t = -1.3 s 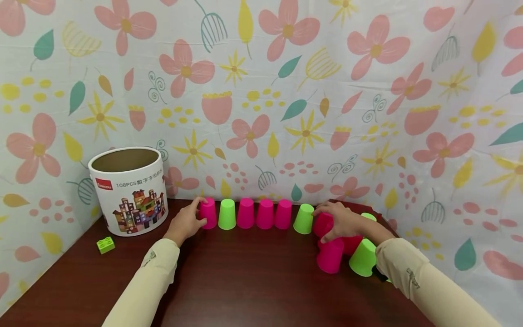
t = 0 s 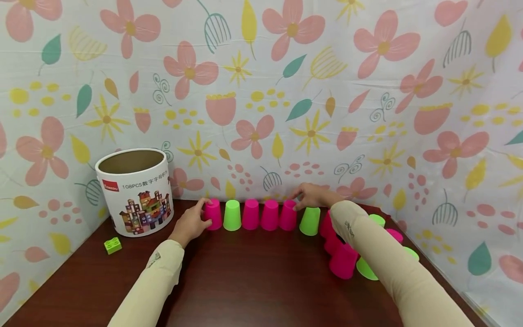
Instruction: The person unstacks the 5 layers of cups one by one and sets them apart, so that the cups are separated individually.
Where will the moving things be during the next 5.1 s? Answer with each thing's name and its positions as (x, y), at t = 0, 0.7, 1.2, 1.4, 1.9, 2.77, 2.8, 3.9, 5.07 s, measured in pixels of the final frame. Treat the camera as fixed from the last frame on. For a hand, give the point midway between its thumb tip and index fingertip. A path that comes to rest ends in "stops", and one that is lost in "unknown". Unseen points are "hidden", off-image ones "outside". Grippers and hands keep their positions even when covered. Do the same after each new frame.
pink plastic cup: (288, 215) (288, 216) (294, 218) (303, 225) (313, 235) stops
right hand: (299, 206) (297, 209) (307, 208) (315, 216) (321, 225) (323, 219) (322, 218) (277, 205) (278, 208)

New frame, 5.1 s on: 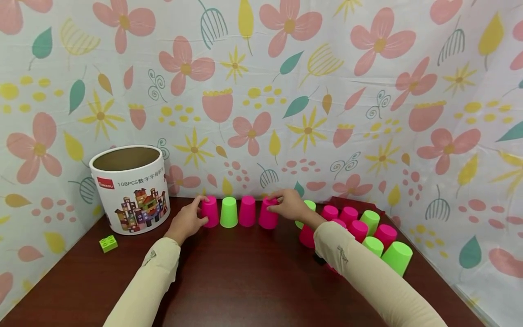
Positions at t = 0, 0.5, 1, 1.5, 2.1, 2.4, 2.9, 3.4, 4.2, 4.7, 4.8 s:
pink plastic cup: (268, 213) (284, 229) (306, 244) (318, 248) (320, 251) (321, 250) (325, 242) stops
pink plastic cup: (248, 212) (248, 212) (248, 212) (248, 212) (248, 212) (248, 212) (248, 212) (248, 212) (247, 212) (256, 208) (261, 206)
right hand: (275, 205) (295, 220) (314, 233) (324, 239) (328, 241) (329, 235) (302, 221) (266, 208) (254, 205) (262, 200) (267, 196)

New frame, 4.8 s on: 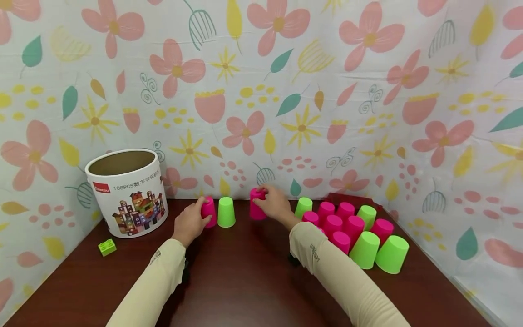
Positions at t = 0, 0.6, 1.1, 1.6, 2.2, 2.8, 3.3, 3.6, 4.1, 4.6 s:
pink plastic cup: (257, 204) (285, 201) (283, 204) stops
green plastic cup: (226, 213) (226, 213) (226, 213) (226, 213) (226, 213) (226, 213) (229, 213) (243, 214) (272, 216) (284, 220)
pink plastic cup: (209, 213) (209, 213) (209, 213) (209, 213) (209, 213) (209, 213) (209, 213) (209, 212) (212, 209) (251, 231)
left hand: (218, 209) (218, 210) (218, 209) (218, 209) (218, 209) (218, 210) (217, 210) (217, 209) (221, 205) (261, 227)
right hand: (263, 195) (290, 193) (291, 198) (295, 203) (279, 189) (235, 203) (235, 206) (248, 206) (278, 208) (291, 213)

